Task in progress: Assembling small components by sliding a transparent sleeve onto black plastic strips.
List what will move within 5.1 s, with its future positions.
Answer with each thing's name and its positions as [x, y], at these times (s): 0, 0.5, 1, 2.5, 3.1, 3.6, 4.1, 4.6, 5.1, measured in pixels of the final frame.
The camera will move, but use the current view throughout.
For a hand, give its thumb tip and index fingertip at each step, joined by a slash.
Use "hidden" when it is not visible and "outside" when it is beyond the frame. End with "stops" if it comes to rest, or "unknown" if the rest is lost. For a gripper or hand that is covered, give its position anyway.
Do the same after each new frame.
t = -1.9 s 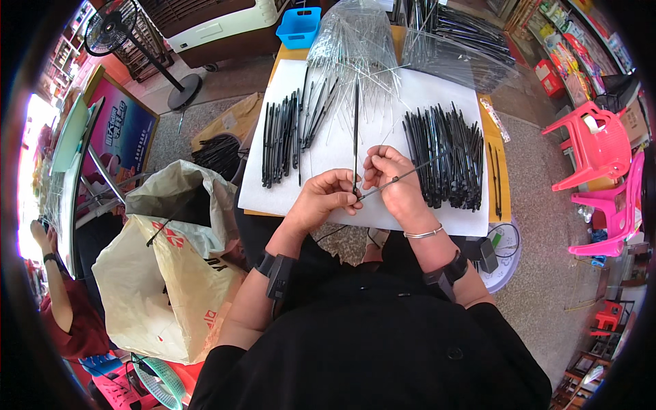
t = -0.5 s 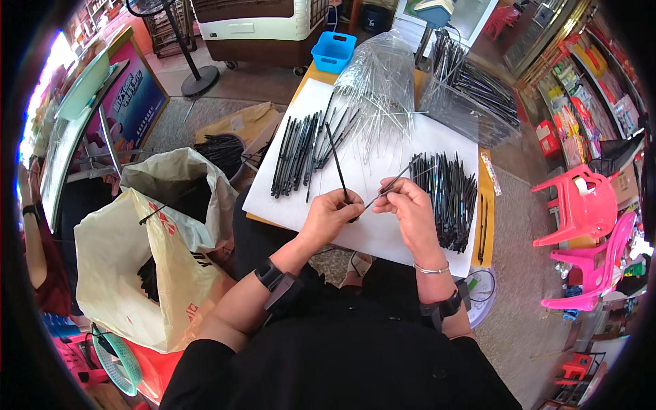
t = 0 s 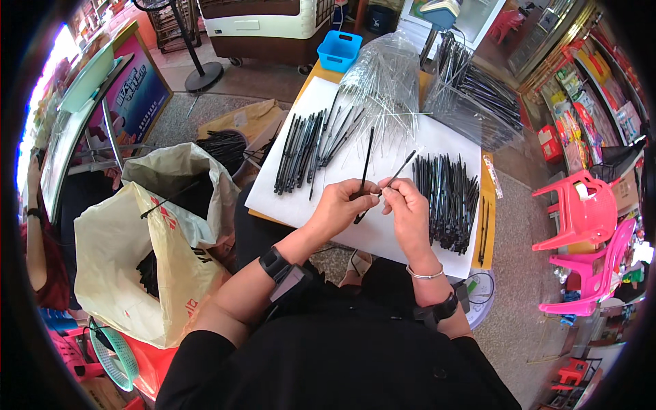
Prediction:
black hinged rib strip: [365, 174] [353, 177] [375, 183] hidden hidden hidden hidden hidden hidden
black hinged rib strip: hidden hidden hidden [347, 173] [338, 171] [327, 166] [322, 161] [326, 155] [341, 166]
thin silvery wire: hidden hidden hidden hidden hidden [368, 174] [372, 188] [384, 195] [388, 207]
left hand: [373, 200]/[373, 198] [367, 196]/[367, 195] [373, 201]/[376, 192] [321, 182]/[324, 182] [328, 185]/[335, 188] [317, 194]/[322, 185] [323, 194]/[322, 188] [327, 196]/[328, 191] [337, 204]/[339, 200]
right hand: [388, 190]/[381, 188] [372, 186]/[374, 174] [383, 181]/[396, 167] [364, 207]/[359, 193] [405, 197]/[382, 196] [366, 188]/[375, 186] [382, 205]/[384, 205] [394, 219]/[395, 214] [412, 201]/[407, 201]

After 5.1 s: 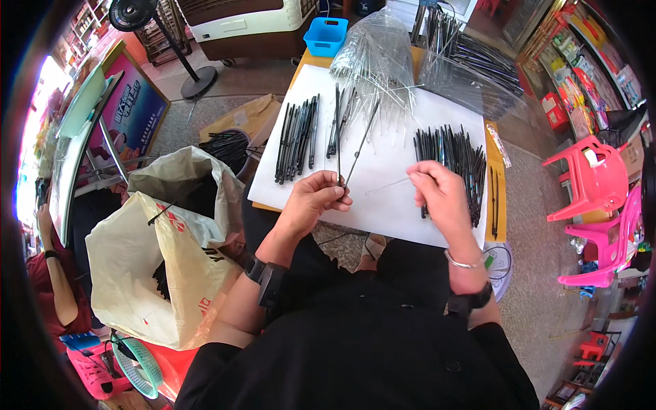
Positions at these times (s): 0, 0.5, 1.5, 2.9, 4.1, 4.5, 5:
black hinged rib strip: [339, 149] [359, 162] [372, 165] [355, 169] [351, 170] [350, 170] [385, 161]
thin silvery wire: [392, 184] [393, 171] [379, 182] hidden hidden hidden hidden
left hand: [339, 187]/[341, 183] [354, 204]/[356, 196] [355, 211]/[360, 202] [360, 202]/[360, 203] [372, 187]/[371, 185] [372, 187]/[373, 186] [379, 197]/[378, 196]
right hand: [415, 176]/[411, 176] [403, 166]/[400, 159] [386, 170]/[385, 168] [387, 174]/[381, 173] [384, 175]/[378, 171] [381, 175]/[377, 166] [376, 168]/[389, 151]

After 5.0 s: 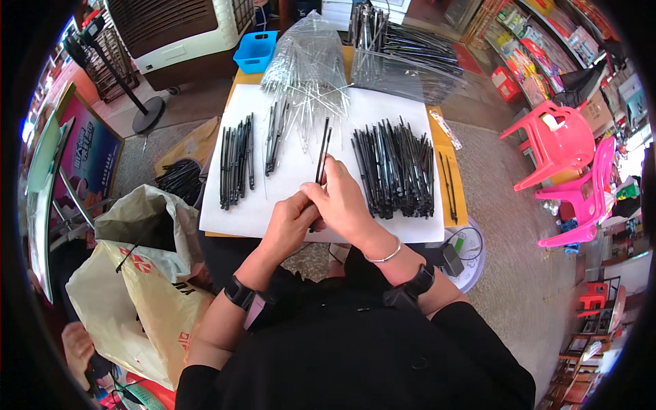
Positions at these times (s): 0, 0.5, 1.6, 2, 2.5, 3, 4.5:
black hinged rib strip: [321, 169] [438, 166] hidden hidden hidden hidden hidden
black hinged rib strip: hidden hidden [220, 173] [270, 180] [227, 172] [228, 168] [296, 167]
thin silvery wire: hidden hidden [265, 184] [265, 176] [265, 166] [279, 182] [320, 192]
left hand: [321, 206]/[322, 205] [288, 206]/[293, 202] [225, 197]/[222, 196] [267, 213]/[267, 209] [240, 197]/[240, 195] [241, 198]/[241, 195] [298, 216]/[299, 199]
right hand: [312, 178]/[323, 159] [432, 163]/[439, 168] [302, 193]/[300, 191] [267, 196]/[267, 193] [267, 184]/[276, 182] [290, 196]/[297, 195] [323, 175]/[319, 173]

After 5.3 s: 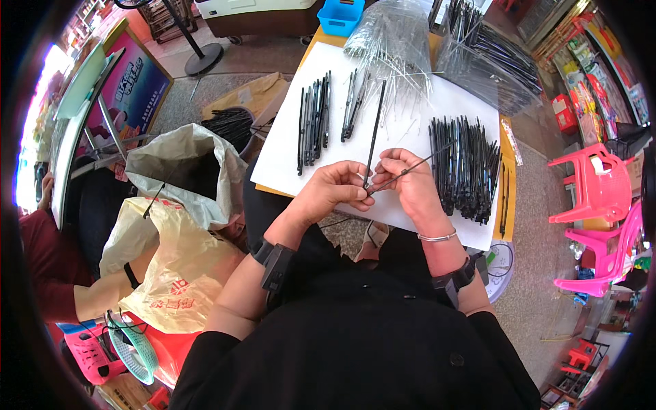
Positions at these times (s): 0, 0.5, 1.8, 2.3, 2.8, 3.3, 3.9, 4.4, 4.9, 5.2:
black hinged rib strip: [374, 140] [383, 142] [353, 147] [354, 153] [391, 144] [491, 157] hidden hidden hidden hidden
black hinged rib strip: hidden hidden hidden hidden hidden hidden [349, 119] [365, 148] [333, 156] [330, 144]
left hand: [363, 192]/[367, 175] [368, 191]/[369, 182] [368, 181]/[369, 180] [377, 171]/[378, 169] [381, 177]/[382, 174] [314, 142]/[313, 139] [338, 144]/[332, 141] [345, 174]/[343, 163] [327, 169]/[333, 170] [319, 159]/[326, 156]
right hand: [387, 159]/[381, 157] [388, 160]/[384, 157] [399, 162]/[390, 162] [390, 160]/[386, 149] [390, 148]/[395, 139] [487, 157]/[494, 149] [425, 159]/[429, 153] [354, 153]/[355, 156] [373, 136]/[377, 137] [372, 139]/[377, 138]

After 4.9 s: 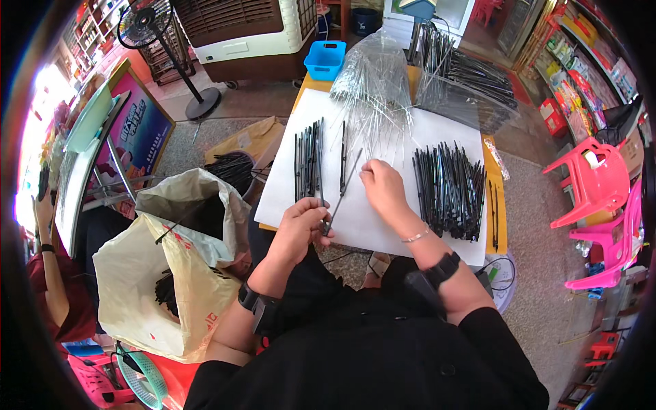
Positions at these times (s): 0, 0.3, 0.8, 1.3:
black hinged rib strip: [326, 195] [322, 184] [342, 178] [345, 176]
thin silvery wire: hidden [367, 154] [386, 207] [378, 161]
left hand: [322, 207]/[327, 208] [314, 198]/[319, 195] [338, 200]/[343, 197] [345, 208]/[349, 203]
right hand: [361, 173]/[365, 173] [361, 176]/[366, 175] [401, 224]/[396, 221] [381, 157]/[376, 156]

